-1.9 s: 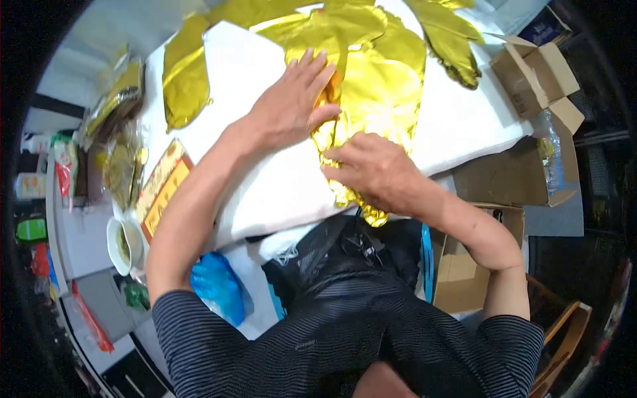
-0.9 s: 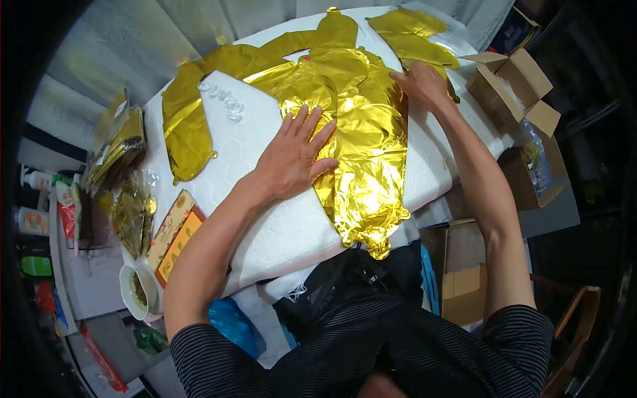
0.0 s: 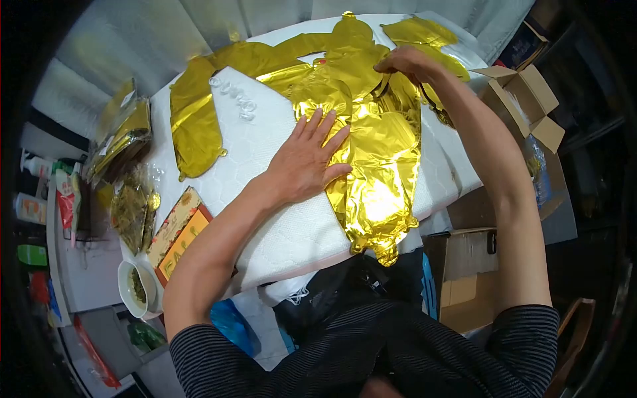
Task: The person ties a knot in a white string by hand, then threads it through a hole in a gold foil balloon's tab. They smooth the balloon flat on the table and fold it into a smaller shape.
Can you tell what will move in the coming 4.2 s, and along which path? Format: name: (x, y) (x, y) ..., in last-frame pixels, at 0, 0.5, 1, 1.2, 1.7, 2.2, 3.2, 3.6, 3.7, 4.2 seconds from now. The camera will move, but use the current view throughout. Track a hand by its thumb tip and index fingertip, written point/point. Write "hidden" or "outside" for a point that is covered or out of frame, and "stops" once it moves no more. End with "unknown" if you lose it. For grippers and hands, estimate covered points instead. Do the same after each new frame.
gold foil balloon: (370, 151) (360, 156) (360, 161) (360, 164) (360, 167) (358, 163) (363, 167) (359, 167) stops
left hand: (348, 166)/(346, 126) (348, 167)/(345, 126) (348, 166)/(343, 128) (347, 166)/(342, 130) (348, 167)/(340, 129) (350, 167)/(343, 126) (349, 165)/(345, 138) (349, 167)/(351, 138) (350, 167)/(351, 137) (345, 166)/(331, 138)
right hand: (372, 65)/(387, 73) (334, 55)/(344, 58) (317, 62)/(327, 64) (403, 89)/(396, 86) (396, 155)/(382, 139) (365, 153)/(357, 116) (400, 158)/(386, 136) (381, 173)/(369, 149) (377, 157)/(367, 132) (353, 154)/(344, 121)

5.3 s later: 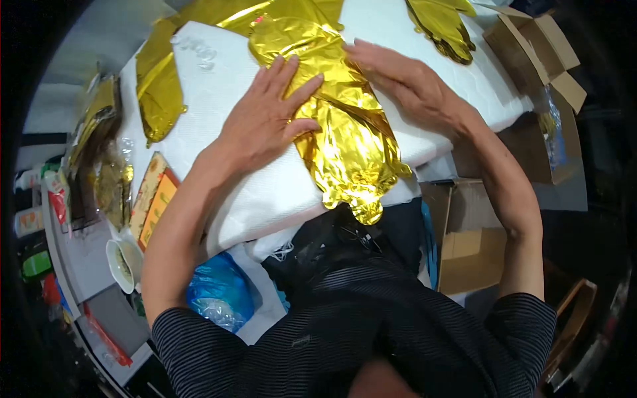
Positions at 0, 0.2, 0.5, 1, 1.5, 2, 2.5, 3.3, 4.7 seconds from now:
gold foil balloon: (333, 111) (334, 112) (336, 109) (332, 104) (331, 103) (319, 98) (322, 109) (328, 112) (318, 89)
right hand: (380, 81)/(351, 62) (421, 141)/(389, 128) (428, 149)/(405, 126) (391, 105)/(365, 80) (420, 153)/(394, 150) (331, 67)/(314, 39) (355, 186)/(310, 143) (353, 220)/(315, 174) (330, 132)/(306, 111)

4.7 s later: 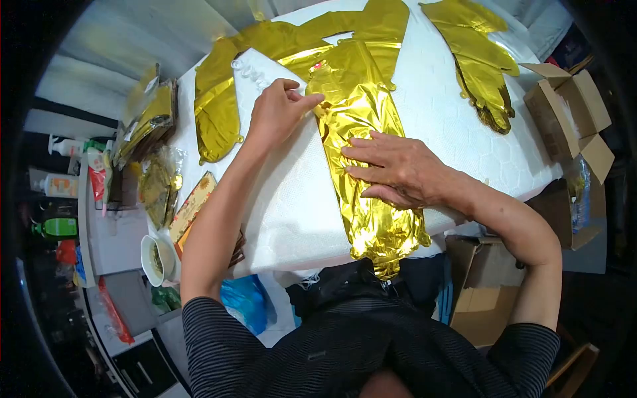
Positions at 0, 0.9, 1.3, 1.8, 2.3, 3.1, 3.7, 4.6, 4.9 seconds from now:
left hand: (320, 101)/(295, 84) (322, 89)/(313, 85) (342, 93)/(342, 83) (321, 88)/(307, 78) (326, 82)/(323, 74) (375, 95)/(354, 80) (364, 88)/(347, 87) (369, 67)/(348, 68) (359, 65)/(349, 69)

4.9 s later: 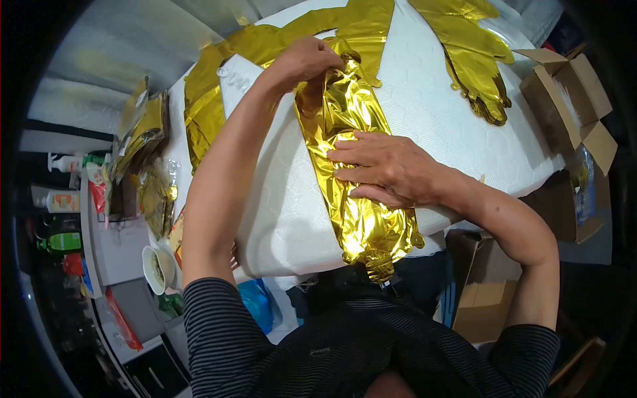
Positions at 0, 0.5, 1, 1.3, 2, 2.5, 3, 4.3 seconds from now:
gold foil balloon: (356, 152) (357, 152) (356, 151) (356, 151) (357, 151) (356, 152) (360, 161) (343, 94)
left hand: (341, 64)/(332, 69) (340, 68)/(331, 64) (334, 62)/(322, 67) (320, 65)/(302, 55) (350, 118)/(341, 73) (353, 132)/(360, 89) (352, 134)/(358, 91) (342, 128)/(350, 100)
right hand: (356, 193)/(342, 176) (356, 193)/(342, 176) (355, 193)/(342, 177) (356, 193)/(342, 176) (355, 194)/(342, 176) (356, 193)/(339, 176) (407, 163)/(382, 156) (353, 120)/(353, 112)

